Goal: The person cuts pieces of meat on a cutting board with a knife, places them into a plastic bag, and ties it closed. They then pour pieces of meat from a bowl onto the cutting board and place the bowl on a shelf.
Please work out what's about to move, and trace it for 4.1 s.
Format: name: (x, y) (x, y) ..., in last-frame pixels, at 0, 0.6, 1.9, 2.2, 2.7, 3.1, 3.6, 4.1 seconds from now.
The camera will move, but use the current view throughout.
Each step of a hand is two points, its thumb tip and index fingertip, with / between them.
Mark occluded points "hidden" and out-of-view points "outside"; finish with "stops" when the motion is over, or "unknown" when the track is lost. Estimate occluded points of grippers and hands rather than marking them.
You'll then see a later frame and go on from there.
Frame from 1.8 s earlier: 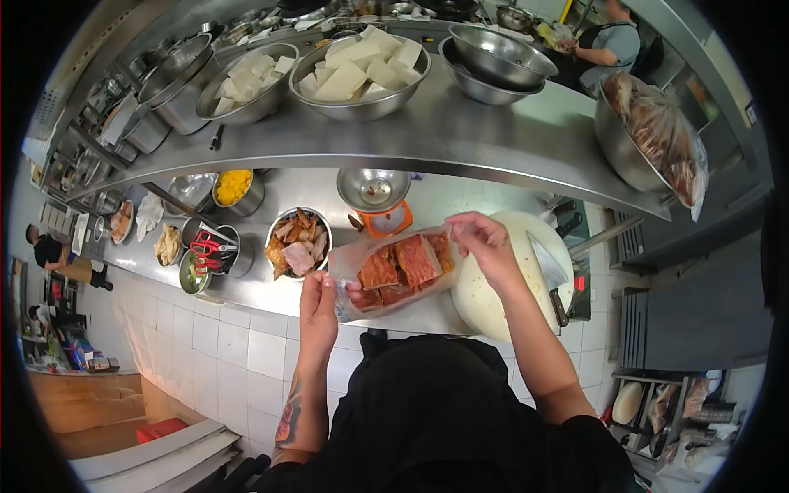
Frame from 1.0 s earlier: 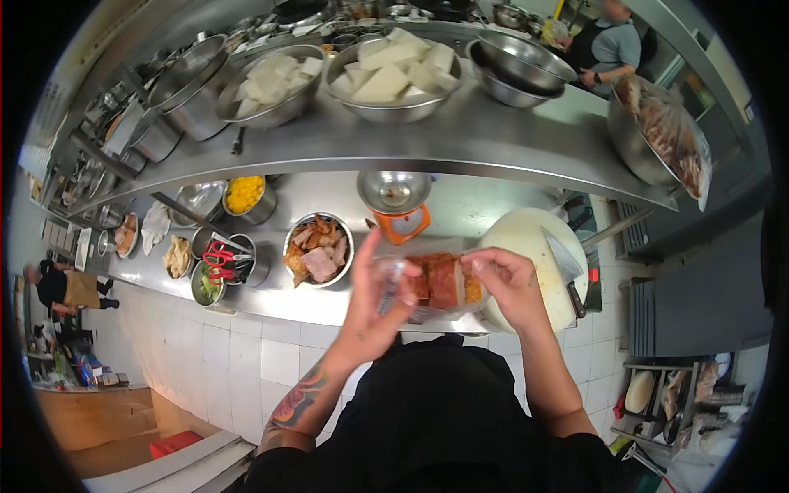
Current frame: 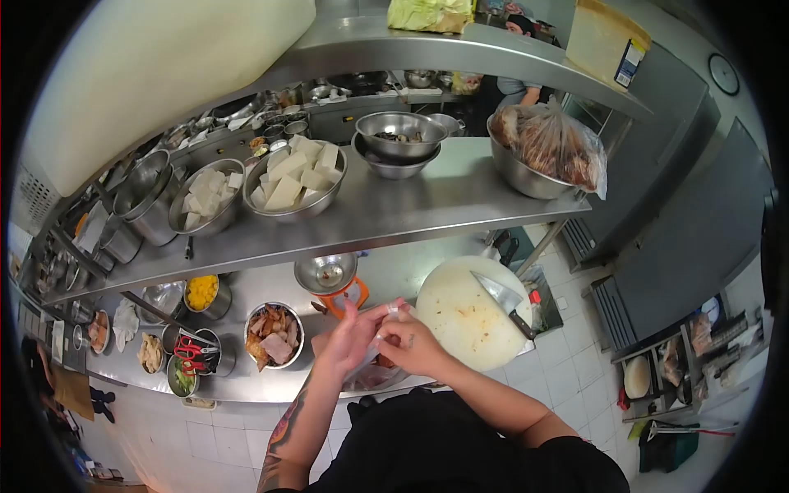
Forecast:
clear plastic bag of pork slabs: (370, 366) (369, 354) (363, 362) (369, 353) (367, 360) (371, 352) (368, 345) (355, 354)
left hand: (346, 294)/(402, 307) (380, 359)/(374, 363) (354, 332)/(342, 337) (336, 344)/(329, 351) (372, 299)/(383, 301) (362, 298)/(369, 303) (392, 315)/(396, 309) (376, 314)/(381, 301)
right hand: (374, 342)/(384, 338) (372, 326)/(374, 321) (380, 333)/(389, 337) (412, 340)/(416, 345) (376, 352)/(376, 362) (392, 363)/(395, 369) (324, 367)/(337, 360) (384, 326)/(392, 328)

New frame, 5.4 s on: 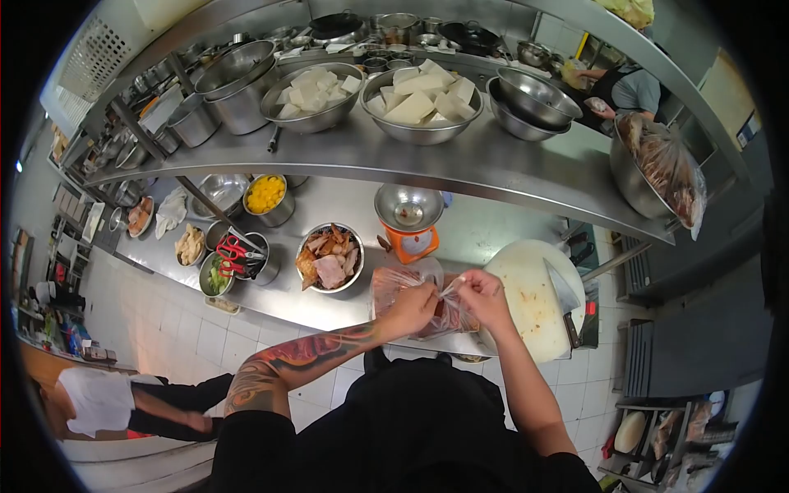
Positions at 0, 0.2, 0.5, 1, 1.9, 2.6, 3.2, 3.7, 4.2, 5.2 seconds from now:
perforated steel colander bowl: (330, 258) (330, 258) (330, 258) (330, 258) (330, 258) (330, 258) (333, 258) (320, 269) (322, 263) (574, 278)
shallow steel bowl: (409, 205) (409, 205) (409, 205) (409, 205) (409, 205) (409, 205) (409, 205) (409, 205) (409, 205) (513, 276)
pile of roast meat pieces: (328, 258) (328, 258) (328, 258) (328, 258) (328, 258) (328, 258) (328, 258) (317, 269) (317, 262) (573, 276)
left hand: (436, 295)/(433, 297) (438, 298)/(431, 289) (435, 296)/(433, 285) (432, 295)/(434, 286) (430, 289)/(431, 290) (337, 273)/(336, 273) (318, 280)/(315, 287) (303, 286)/(301, 286) (293, 275)/(289, 276) (491, 255)/(491, 243)
right hand: (451, 285)/(453, 289) (444, 283)/(446, 284) (461, 271)/(464, 268) (462, 279)/(465, 272) (439, 295)/(445, 290) (457, 305)/(461, 301) (380, 305)/(381, 300) (351, 254)/(352, 247) (354, 259)/(359, 255) (600, 291)/(603, 294)

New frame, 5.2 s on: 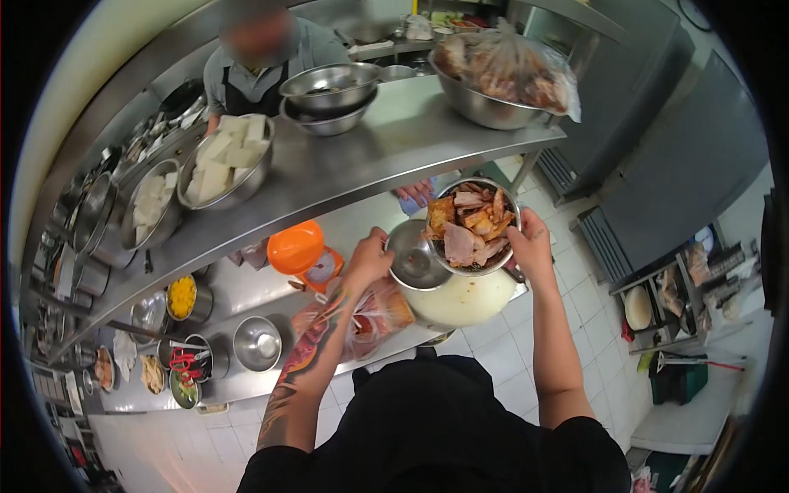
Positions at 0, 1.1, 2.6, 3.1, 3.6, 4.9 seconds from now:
perforated steel colander bowl: (473, 226) (473, 224) (471, 224) (474, 222) (507, 222) (528, 222)
shallow steel bowl: (418, 254) (451, 266) stops
pile of roast meat pieces: (470, 226) (459, 251) (455, 259) (453, 262) (454, 264) (444, 274)
left hand: (386, 247)/(382, 235) (451, 277)/(438, 220) (453, 300)/(477, 267) (451, 291)/(475, 263) (458, 290)/(475, 267) (473, 262)/(478, 251)
right hand: (506, 225)/(511, 225) (503, 235)/(504, 230) (497, 243)/(503, 244) (500, 241)/(505, 242) (537, 232)/(539, 211) (552, 239)/(552, 229)

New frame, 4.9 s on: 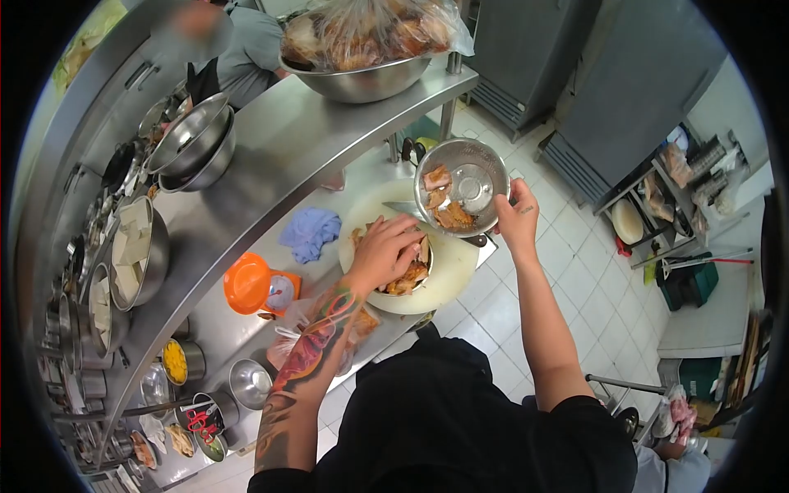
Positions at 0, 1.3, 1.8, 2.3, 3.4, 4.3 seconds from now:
perforated steel colander bowl: (462, 186) (429, 170) (252, 317) (230, 394) (240, 383) (240, 383)
shallow steel bowl: (397, 261) (397, 261) (397, 261) (397, 261) (385, 257) (240, 286)
pile of roast meat pieces: (398, 261) (394, 254) (413, 236) (413, 236) (392, 250) (245, 282)
left hand: (416, 247)/(418, 232) (412, 250)/(408, 234) (312, 347)/(310, 335) (231, 418)/(235, 417) (262, 338)/(258, 329) (200, 293)/(220, 290)
right hand: (499, 194)/(496, 182) (469, 177)/(473, 177) (295, 283)/(301, 282) (241, 375)/(247, 368) (417, 255)/(422, 255) (255, 266)/(257, 260)

